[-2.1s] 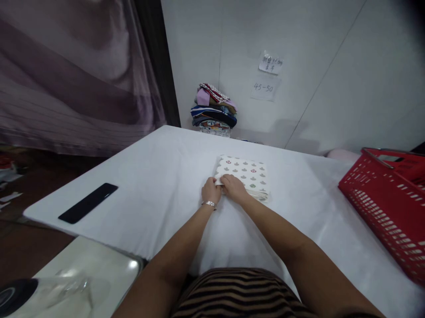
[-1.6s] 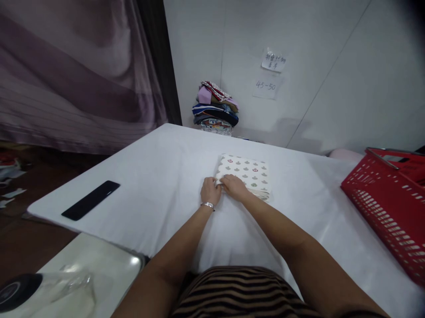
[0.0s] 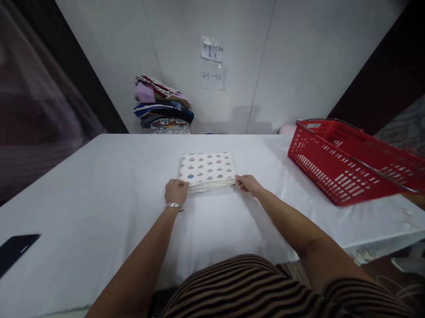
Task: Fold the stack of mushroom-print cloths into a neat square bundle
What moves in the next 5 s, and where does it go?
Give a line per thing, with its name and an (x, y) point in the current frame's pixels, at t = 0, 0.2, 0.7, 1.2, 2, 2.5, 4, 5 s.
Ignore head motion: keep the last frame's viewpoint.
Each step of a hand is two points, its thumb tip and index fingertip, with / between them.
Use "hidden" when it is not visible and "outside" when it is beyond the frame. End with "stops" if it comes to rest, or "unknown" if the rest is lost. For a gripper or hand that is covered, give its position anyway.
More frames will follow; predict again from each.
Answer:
left hand: (187, 183)/(186, 186) (187, 183)/(183, 184) (191, 181)/(188, 179) (232, 179)/(232, 181) (229, 175)/(228, 178) (230, 178)/(231, 179) (228, 176)/(228, 178) (229, 178)/(231, 175)
right hand: (236, 176)/(238, 182) (234, 177)/(236, 183) (235, 179)/(235, 181) (235, 180)/(236, 182) (236, 179)/(239, 181) (234, 177)/(237, 178) (232, 178)/(235, 179) (234, 174)/(236, 172)

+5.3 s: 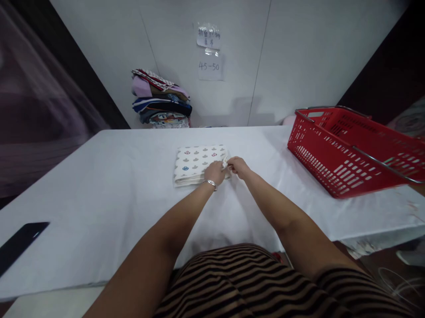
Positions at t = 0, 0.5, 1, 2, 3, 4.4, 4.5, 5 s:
left hand: (224, 170)/(223, 168) (221, 169)/(221, 169) (223, 171)/(224, 170) (197, 174)/(196, 179) (194, 180)/(196, 176) (201, 177)/(201, 178) (201, 178)/(202, 176) (202, 180)/(205, 174)
right hand: (228, 164)/(230, 163) (226, 171)/(230, 172) (229, 169)/(231, 167) (227, 171)/(229, 167) (218, 177)/(214, 174) stops

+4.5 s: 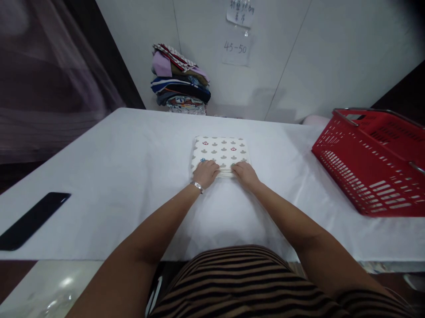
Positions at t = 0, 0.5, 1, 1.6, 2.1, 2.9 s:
left hand: (219, 171)/(219, 169) (219, 173)/(223, 167) (215, 174)/(219, 173) (217, 175)/(221, 171) (205, 175)/(206, 172) (207, 168)/(207, 160)
right hand: (233, 171)/(231, 170) (234, 170)/(232, 169) (234, 175)/(231, 171) (237, 173)/(232, 169) (240, 175)/(232, 171) (230, 157)/(232, 152)

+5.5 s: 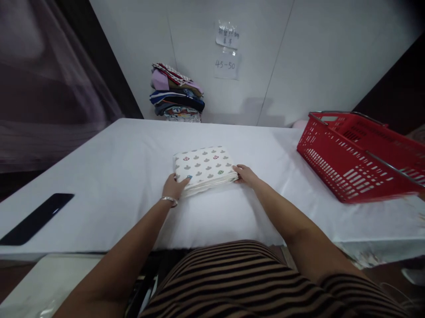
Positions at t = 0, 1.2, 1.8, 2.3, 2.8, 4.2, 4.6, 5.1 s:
left hand: (189, 178)/(177, 173) (230, 174)/(227, 174) (230, 171)/(227, 174) (228, 171)/(226, 171) (230, 176)/(229, 175) (183, 198)/(182, 190) (187, 194)/(188, 188) (191, 188)/(193, 187)
right hand: (233, 166)/(235, 165) (239, 177)/(237, 175) (236, 175)/(235, 177) (230, 171)/(232, 173) unknown

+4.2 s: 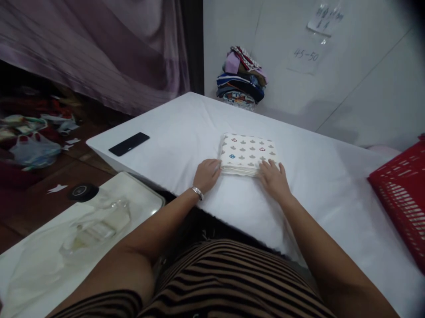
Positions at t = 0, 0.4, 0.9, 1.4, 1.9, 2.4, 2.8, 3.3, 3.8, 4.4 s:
left hand: (221, 170)/(222, 163) (225, 168)/(227, 164) (230, 165)/(231, 165) (230, 165)/(235, 164) (231, 167)/(232, 168) (228, 163)/(238, 160) (228, 162)/(235, 157) (229, 165)/(230, 166) (228, 169)/(230, 169) (236, 173)/(243, 167)
right hand: (261, 174)/(259, 165) (259, 177)/(255, 168) (252, 169)/(247, 165) (247, 168)/(244, 167) (249, 170)/(246, 169) (250, 169)/(247, 170) (247, 168)/(244, 167) (248, 170)/(245, 169) (249, 174)/(243, 167) (260, 178)/(253, 170)

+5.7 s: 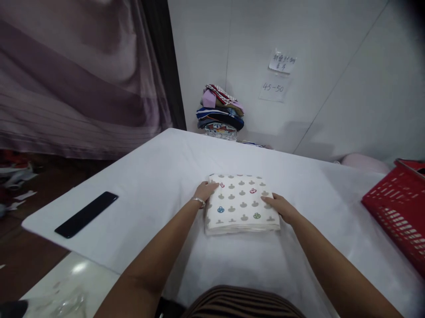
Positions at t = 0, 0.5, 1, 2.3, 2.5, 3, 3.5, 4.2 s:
folded white patterned cloth: (240, 203) (258, 198) (259, 197) (254, 194) (252, 194) (253, 194) (255, 193) (256, 192)
left hand: (217, 184)/(210, 183) (234, 187)/(223, 184) (224, 187)/(222, 178) (248, 189)/(247, 180) (249, 194)/(246, 185) (251, 197)/(248, 187) (258, 222)/(258, 216) (272, 214)/(269, 209)
right hand: (261, 198)/(261, 198) (276, 185)/(278, 183) (241, 200)/(243, 188) (241, 201)/(243, 189) (251, 199)/(250, 189) (291, 190)/(287, 186) (296, 200)/(295, 205) (288, 209)/(290, 212)

